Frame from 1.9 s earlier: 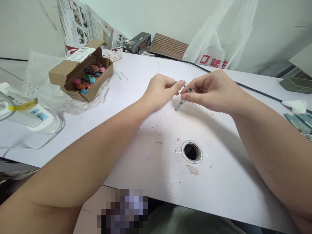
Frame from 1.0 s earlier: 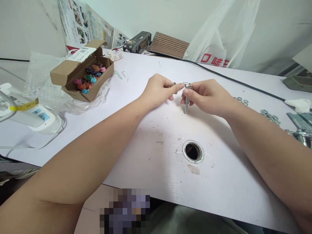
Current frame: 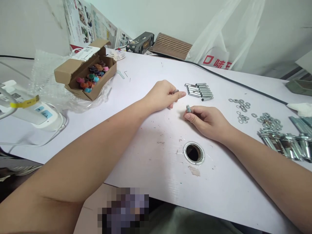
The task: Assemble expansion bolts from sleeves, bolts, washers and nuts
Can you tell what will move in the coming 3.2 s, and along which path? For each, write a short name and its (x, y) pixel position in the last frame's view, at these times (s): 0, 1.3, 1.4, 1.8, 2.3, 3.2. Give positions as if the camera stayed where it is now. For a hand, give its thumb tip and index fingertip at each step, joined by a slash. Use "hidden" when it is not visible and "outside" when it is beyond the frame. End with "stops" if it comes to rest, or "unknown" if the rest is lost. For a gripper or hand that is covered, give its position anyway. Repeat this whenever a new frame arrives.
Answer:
silver bolt: (189, 110) (185, 100) (184, 101) (183, 103) (186, 102) (195, 92)
silver expansion sleeve: (175, 92) (177, 96) (177, 98) (178, 99) (180, 101) (192, 93)
left hand: (187, 94)/(175, 104) (179, 100)/(170, 108) (179, 101)/(170, 108) (179, 104)/(170, 108) (176, 102)/(172, 103) (194, 84)/(186, 105)
right hand: (182, 114)/(192, 123) (182, 106)/(184, 100) stops

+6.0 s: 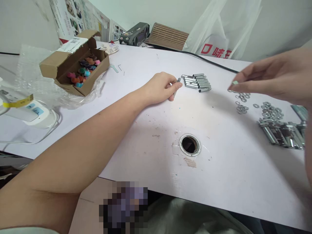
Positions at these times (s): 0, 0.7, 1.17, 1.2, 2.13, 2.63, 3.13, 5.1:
silver bolt: (177, 84) (176, 89) (177, 87) (178, 87) (177, 87) (176, 86) (176, 87) (259, 135)
silver expansion sleeve: (176, 86) (176, 92) (177, 89) (178, 89) (177, 89) (175, 88) (175, 88) (260, 139)
silver hex nut: (235, 83) (179, 78) (181, 81) (182, 82) (179, 81) (179, 83) (177, 85) hidden
left hand: (182, 85)/(175, 94) (182, 86)/(175, 95) (178, 97)/(176, 95) (178, 97)/(175, 96) (178, 96)/(176, 96) (179, 97)/(176, 96) (179, 97)/(176, 96) (188, 94)/(182, 97)
right hand: (230, 90)/(236, 84) (176, 83)/(178, 79) (176, 90)/(180, 85) (175, 91)/(180, 85) (179, 81)/(180, 87) (182, 78)/(179, 80) (178, 82)/(178, 87) (244, 124)/(260, 129)

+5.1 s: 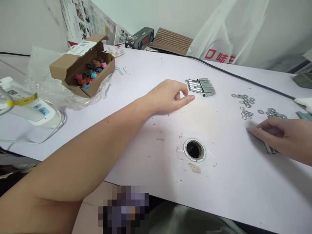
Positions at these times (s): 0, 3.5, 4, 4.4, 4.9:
silver bolt: hidden hidden (195, 101) (186, 86) (182, 90)
left hand: (193, 98)/(186, 100) (192, 100)/(191, 99) (210, 87)/(193, 101) (188, 91)/(182, 94) (185, 98)/(179, 100)

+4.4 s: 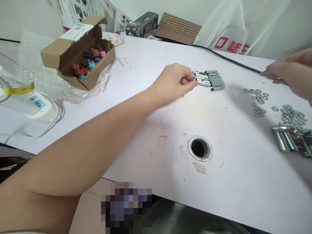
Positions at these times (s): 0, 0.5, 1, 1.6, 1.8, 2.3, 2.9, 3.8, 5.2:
silver bolt: (194, 79) (189, 83) stops
silver expansion sleeve: (217, 88) (217, 88) (217, 88) (217, 88) (217, 88) (217, 88) (218, 87) (206, 70) (187, 86)
left hand: (195, 84)/(188, 87) (192, 92)/(185, 94) (191, 93)/(184, 96) (192, 93)/(184, 96) (192, 94)/(184, 96) (192, 93)/(183, 97) (191, 92)/(182, 97) (191, 93)/(181, 96) (192, 93)/(189, 91)

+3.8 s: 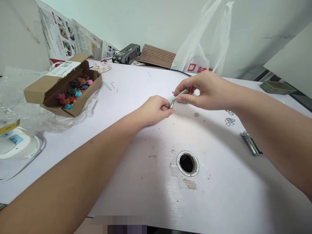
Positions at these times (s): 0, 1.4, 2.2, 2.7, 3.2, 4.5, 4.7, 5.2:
silver expansion sleeve: (181, 94) (170, 106) (169, 106) (169, 107) (169, 107) (168, 107) (169, 107) (166, 106)
flat silver washer: hidden (215, 102) (200, 103) (173, 101) (171, 104) (171, 105) stops
small spring washer: (197, 114) (197, 114) (197, 114) (197, 114) (197, 114) (171, 104) stops
left hand: (173, 112)/(165, 115) (174, 113)/(172, 110) (176, 111)/(171, 113) stops
right hand: (176, 99)/(173, 98) (217, 104)/(215, 103) (199, 105)/(200, 104) (171, 103)/(176, 101) (186, 101)/(191, 105) (203, 81)/(205, 89) (249, 98)/(249, 101) (244, 114)/(247, 116)

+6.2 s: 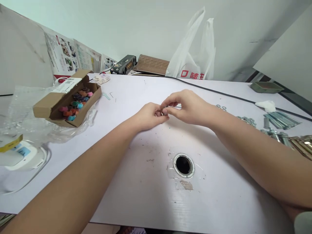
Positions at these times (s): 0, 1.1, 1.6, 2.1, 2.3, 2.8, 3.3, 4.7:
silver bolt: (161, 113) (164, 111) (165, 112) (164, 113) (162, 111) (167, 116) (172, 112) (239, 145)
silver expansion sleeve: hidden (163, 112) (164, 113) (163, 114) (165, 114) (168, 113) (171, 112) (240, 146)
flat silver washer: hidden (165, 110) (166, 111) (165, 112) (163, 110) (168, 114) (179, 109) (230, 137)
silver hex nut: (162, 110) (166, 108) (166, 109) (166, 110) (164, 108) (170, 113) (180, 108) (229, 136)
left hand: (169, 120)/(161, 120) (169, 119)/(165, 120) (169, 120)/(166, 121) (169, 120)/(162, 122) (165, 119)/(157, 120) (169, 122)/(162, 121) (170, 118)/(166, 121) (173, 120)/(161, 129)
right hand: (166, 111)/(160, 112) (180, 86)/(190, 116) (186, 84)/(194, 114) (171, 110)/(180, 122) (164, 114)/(162, 113) (172, 120)/(173, 124) (181, 112)/(185, 118) (237, 115)/(251, 122)

